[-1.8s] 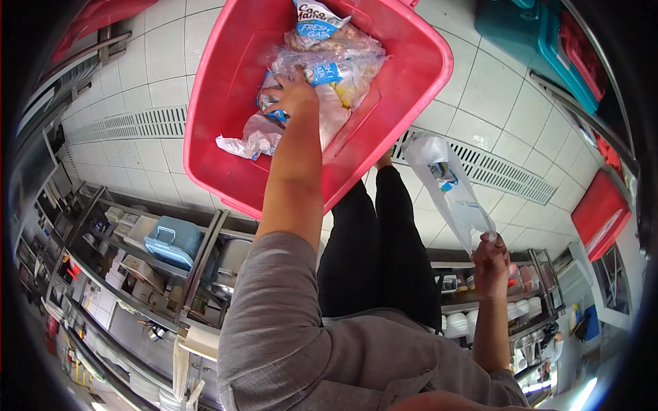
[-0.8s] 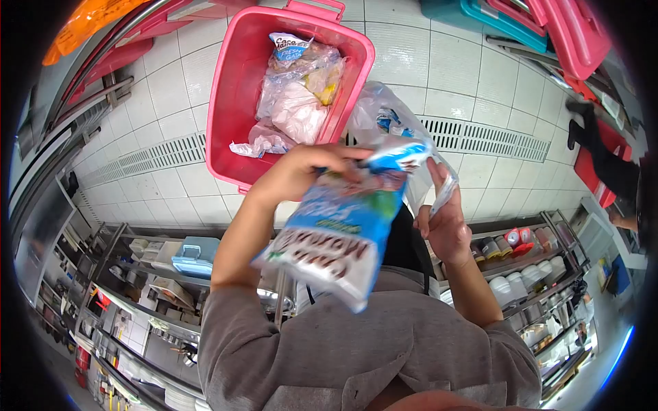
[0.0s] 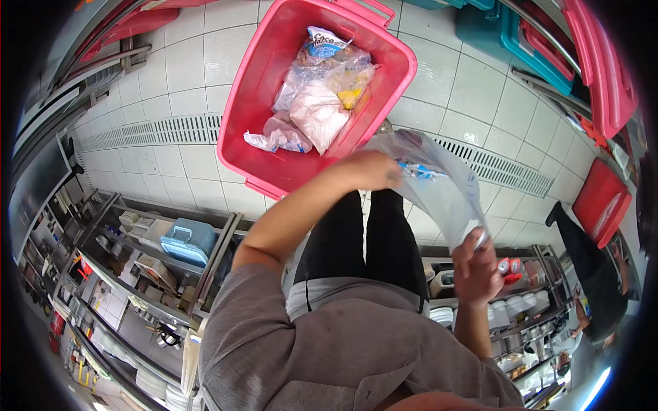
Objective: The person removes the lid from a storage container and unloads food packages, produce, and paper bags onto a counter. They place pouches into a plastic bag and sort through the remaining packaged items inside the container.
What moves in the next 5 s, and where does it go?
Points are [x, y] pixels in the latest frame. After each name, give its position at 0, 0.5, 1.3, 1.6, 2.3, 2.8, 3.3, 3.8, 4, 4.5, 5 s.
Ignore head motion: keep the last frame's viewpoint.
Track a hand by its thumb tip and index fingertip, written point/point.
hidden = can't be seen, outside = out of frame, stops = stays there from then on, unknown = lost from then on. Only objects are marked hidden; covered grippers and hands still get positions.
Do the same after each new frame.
translucent plastic bag: [437, 185] [435, 162] outside [413, 111] [413, 111] [418, 113] [416, 126] [407, 143] [400, 134] [409, 128] [413, 133]
blue and white Coco Mama pouch: [419, 171] hidden hidden hidden [423, 74] [423, 74] [423, 74] [423, 74] [423, 74] [423, 74] [434, 88]
blue and white Coco Mama pouch: [325, 44] [333, 56] hidden hidden [413, 98] [413, 98] [413, 98] [413, 98] [413, 98] [403, 93] [439, 72]
left hand: [395, 185]/[391, 175] [327, 61]/[323, 50] [497, 286]/[534, 279] [438, 206]/[434, 196] [385, 125]/[379, 127] [378, 101]/[368, 107] [398, 125]/[402, 127] [374, 136]/[377, 136] [384, 117]/[386, 117] [394, 99]/[393, 93] [441, 86]/[432, 71]
right hand: [499, 276]/[475, 227] [483, 252]/[464, 210] unknown

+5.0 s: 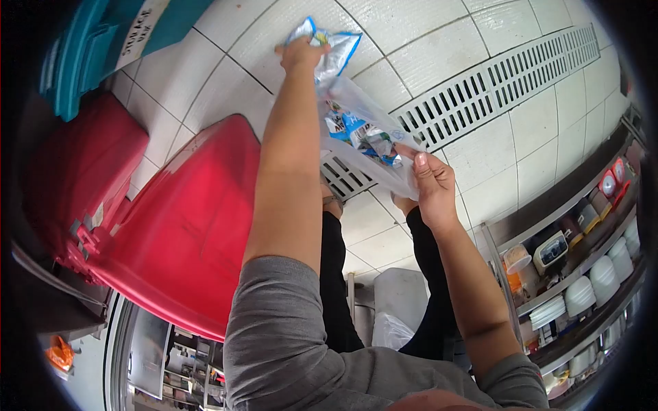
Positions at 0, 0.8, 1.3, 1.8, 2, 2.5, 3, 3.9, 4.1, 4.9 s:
translucent plastic bag: [368, 139] [370, 163] [471, 379] hidden hidden hidden hidden hidden hidden hidden
blue and white Coco Mama pouch: [334, 53] [340, 106] outside hidden hidden hidden hidden hidden hidden hidden
left hand: [331, 47]/[304, 41] [326, 112]/[320, 102] outside unknown
right hand: [414, 156]/[396, 154] [410, 177]/[388, 175] unknown

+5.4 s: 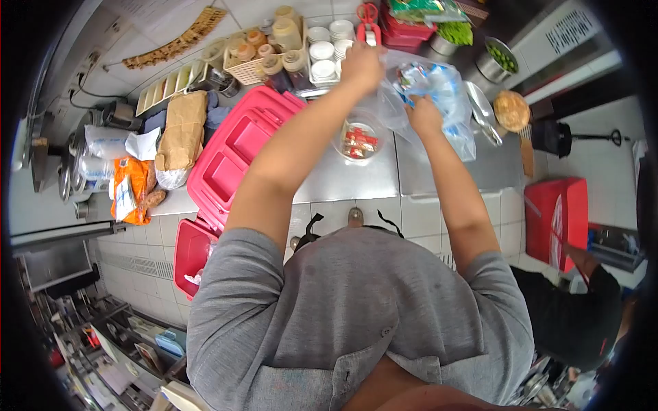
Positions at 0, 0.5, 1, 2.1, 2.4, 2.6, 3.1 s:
translucent plastic bag: [430, 103] [414, 96] [414, 96] hidden hidden hidden hidden
bag of white powder: hidden hidden [186, 279] [199, 262] [203, 250] [202, 252] [199, 255]
left hand: [380, 63]/[381, 54] [295, 211]/[296, 205] [228, 287]/[226, 283] [201, 266]/[202, 268] [184, 267]/[186, 265] [192, 271]/[196, 269] [192, 263]/[195, 261]
right hand: [408, 107]/[414, 95] [320, 45]/[302, 34] [240, 74]/[232, 61] [207, 266]/[195, 257] [200, 253]/[203, 247] [197, 252]/[201, 245] [196, 250]/[200, 240]

